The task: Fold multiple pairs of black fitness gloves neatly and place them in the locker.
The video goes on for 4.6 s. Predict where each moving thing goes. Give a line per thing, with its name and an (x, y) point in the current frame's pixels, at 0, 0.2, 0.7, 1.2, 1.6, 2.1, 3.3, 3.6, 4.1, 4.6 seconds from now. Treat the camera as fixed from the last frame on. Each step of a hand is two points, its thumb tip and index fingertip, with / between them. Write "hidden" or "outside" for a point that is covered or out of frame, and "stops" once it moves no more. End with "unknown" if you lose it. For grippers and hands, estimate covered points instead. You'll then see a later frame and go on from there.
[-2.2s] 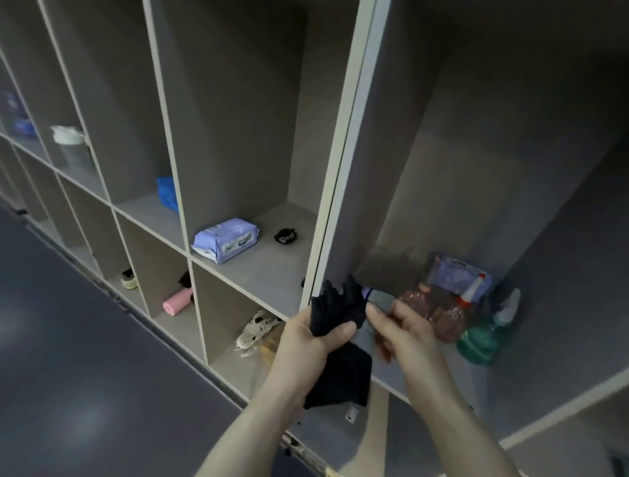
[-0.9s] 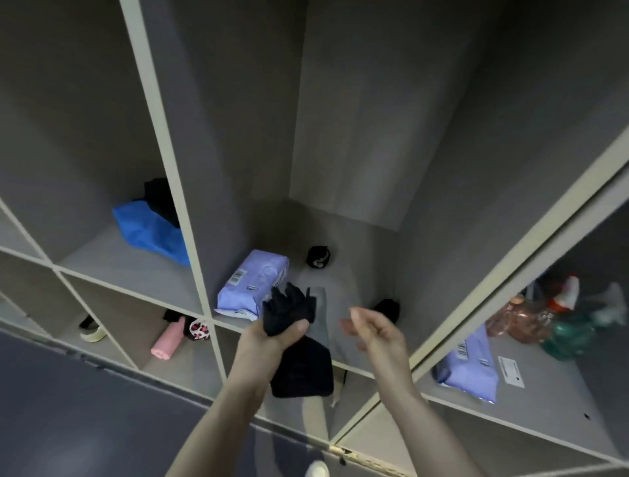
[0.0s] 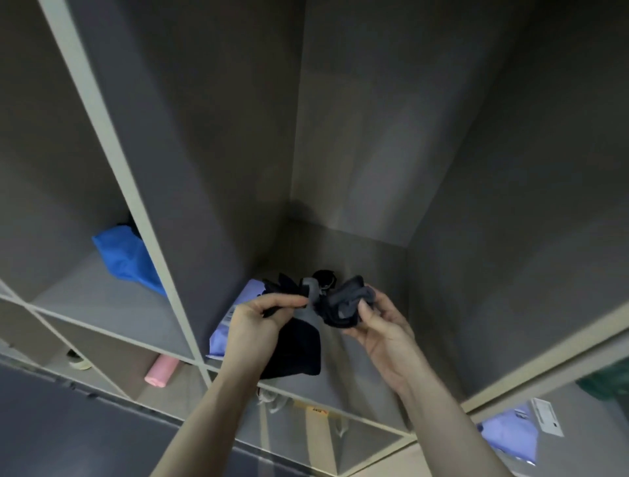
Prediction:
black and gray fitness glove: (292, 334) (313, 347) (317, 353) (315, 360) (327, 374) (328, 387) (324, 341) (301, 341) (306, 341) (310, 310)
black and gray fitness glove: (344, 301) (344, 307) (341, 303) (338, 309) (359, 319) (374, 338) (378, 240) (321, 270) (374, 304) (399, 308)
left hand: (290, 307)/(306, 300) (324, 294)/(333, 299) (336, 312)/(330, 313) (333, 312)/(325, 319) (338, 326)/(344, 313) (348, 315)/(366, 329) (294, 239)/(340, 280) (293, 233)/(316, 258) (319, 279)/(329, 263) (304, 274)/(279, 217)
right hand: (354, 298)/(352, 286) (365, 303)/(352, 286) (332, 322)/(346, 311) (340, 335)/(342, 319) (376, 316)/(359, 320) (371, 298)/(345, 304) (364, 297)/(375, 298) (332, 338)/(325, 331) (391, 306)/(387, 298) (396, 304)/(408, 281)

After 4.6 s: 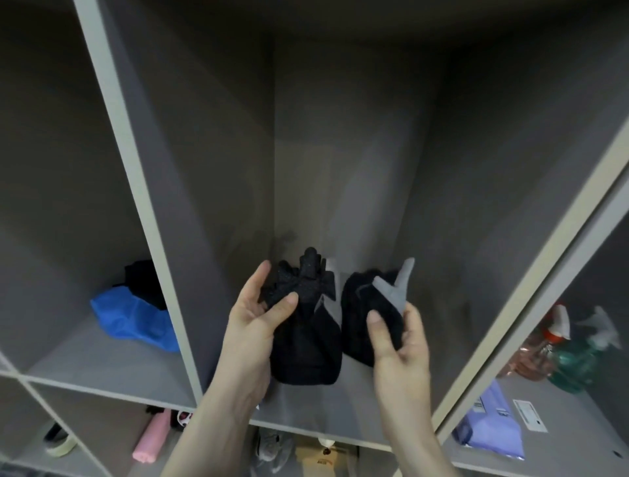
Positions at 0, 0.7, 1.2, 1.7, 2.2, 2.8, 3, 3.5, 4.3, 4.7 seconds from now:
black and gray fitness glove: (306, 325) (301, 305) (304, 348) (372, 385) (549, 457) outside outside outside outside outside
black and gray fitness glove: (374, 315) (320, 300) (320, 324) (377, 377) (554, 449) outside outside outside outside outside
left hand: (298, 296)/(274, 256) (303, 292)/(331, 289) (308, 294)/(332, 299) (370, 333)/(364, 333) (545, 433)/(506, 361) outside outside outside outside outside
right hand: (370, 310)/(376, 292) (331, 352)/(315, 298) (305, 368)/(295, 306) (375, 373)/(372, 350) (557, 418)/(536, 401) outside outside outside outside outside

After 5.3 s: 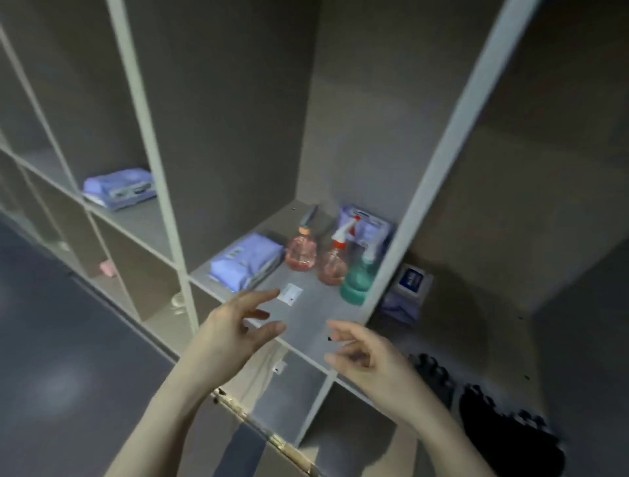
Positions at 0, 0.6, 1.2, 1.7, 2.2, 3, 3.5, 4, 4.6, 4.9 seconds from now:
black and gray fitness glove: (192, 187) (192, 187) (192, 187) (192, 187) (195, 192) (87, 114) (74, 113) (64, 131) (100, 217) (123, 316)
left hand: (286, 327)/(284, 293) outside (66, 187)/(74, 173) (121, 193)/(137, 175) (123, 194)/(138, 174) (72, 106)/(94, 120) (73, 110)/(73, 114) (26, 95)/(75, 125) (98, 208)/(108, 213) (168, 288)/(163, 321)
right hand: (328, 357)/(325, 323) (61, 252)/(52, 228) (99, 197)/(114, 182) (149, 202)/(163, 183) (190, 202)/(199, 189) (99, 108)/(99, 124) (80, 120)/(73, 113) (75, 154)/(85, 147) (97, 232)/(99, 243) (41, 338)/(177, 321)

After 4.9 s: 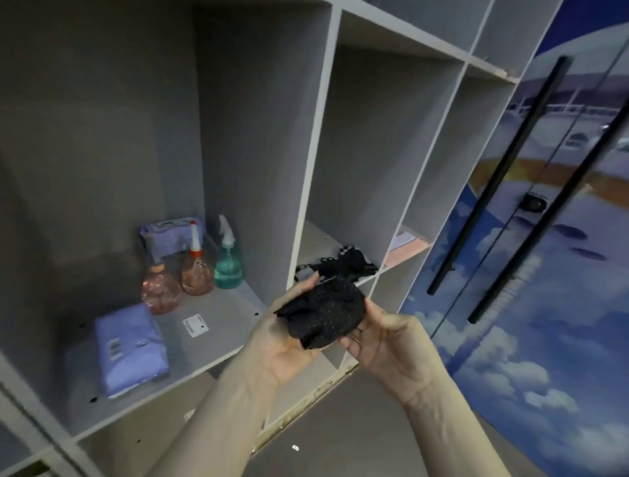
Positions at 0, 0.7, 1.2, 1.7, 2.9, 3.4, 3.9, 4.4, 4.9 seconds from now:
black and gray fitness glove: (324, 313) (435, 264) (444, 209) (447, 214) (434, 208) (419, 204) (407, 218) (398, 221) (400, 217)
black and gray fitness glove: hidden hidden hidden hidden (357, 215) (357, 215) (357, 215) (339, 233) (378, 206)
left hand: (323, 280)/(345, 285) (415, 215)/(438, 240) (433, 203)/(433, 201) (445, 194)/(440, 203) (433, 203)/(424, 203) (415, 203)/(406, 188) (403, 217)/(395, 209) (393, 221)/(386, 211) (395, 214)/(386, 208)
right hand: (364, 311)/(333, 291) (455, 251)/(438, 250) (474, 203)/(461, 210) (467, 221)/(454, 215) (434, 206)/(427, 201) (416, 199)/(410, 186) (384, 209)/(373, 201) (345, 236)/(331, 227) (377, 207)/(375, 204)

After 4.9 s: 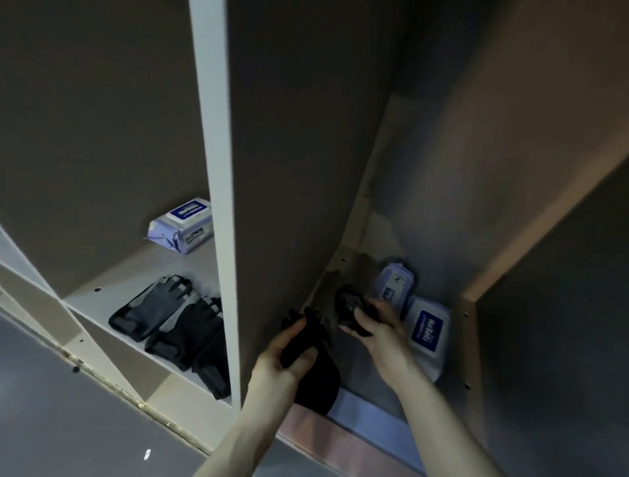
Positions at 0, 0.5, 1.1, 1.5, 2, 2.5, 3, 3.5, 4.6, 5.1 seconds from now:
black and gray fitness glove: (312, 364) (303, 460) outside outside outside outside outside outside outside outside
black and gray fitness glove: (354, 310) (320, 388) outside outside outside outside (3, 141) outside outside outside
left hand: (317, 348)/(311, 315) (309, 391)/(307, 383) outside outside outside outside (9, 169)/outside outside outside/(22, 144) outside/(27, 151)
right hand: (354, 311)/(357, 303) (353, 388)/(347, 350) (20, 373)/outside outside outside outside (56, 179)/(19, 146) (44, 173)/outside (18, 121)/(42, 135) outside

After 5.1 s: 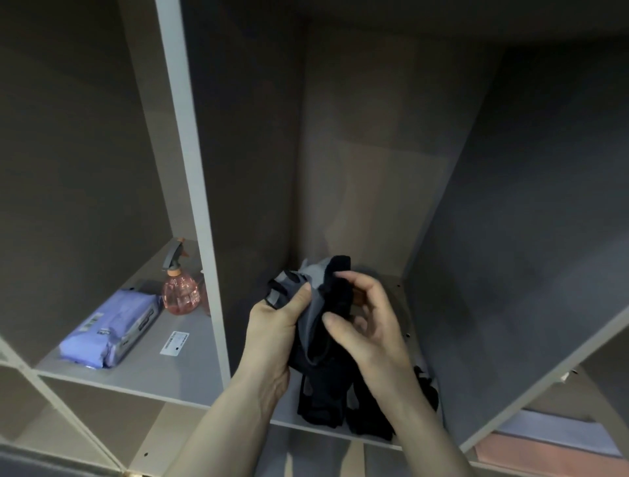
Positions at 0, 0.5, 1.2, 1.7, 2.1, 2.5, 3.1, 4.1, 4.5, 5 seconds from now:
black and gray fitness glove: (319, 366) (307, 360) (309, 348) (312, 341) (324, 311) (297, 317) (305, 349) (303, 385) (306, 333) (319, 327)
black and gray fitness glove: (319, 307) (314, 310) (323, 307) (321, 302) (347, 311) (369, 316) (365, 309) (354, 318) (382, 312) (383, 326)
left hand: (311, 287)/(316, 289) (294, 283)/(299, 288) (301, 278)/(308, 275) (305, 275)/(324, 275) (334, 289)/(350, 284) (285, 305)/(287, 255) (325, 294)/(335, 305) (338, 311)/(331, 320) (313, 292)/(327, 280) (307, 308)/(302, 273)
right hand: (326, 322)/(332, 281) (353, 311)/(352, 303) (342, 336)/(359, 277) (303, 347)/(331, 321) (307, 335)/(322, 292) (389, 307)/(360, 293) (354, 325)/(343, 292) (373, 273)/(356, 270) (373, 288)/(359, 287) (372, 309)/(344, 300)

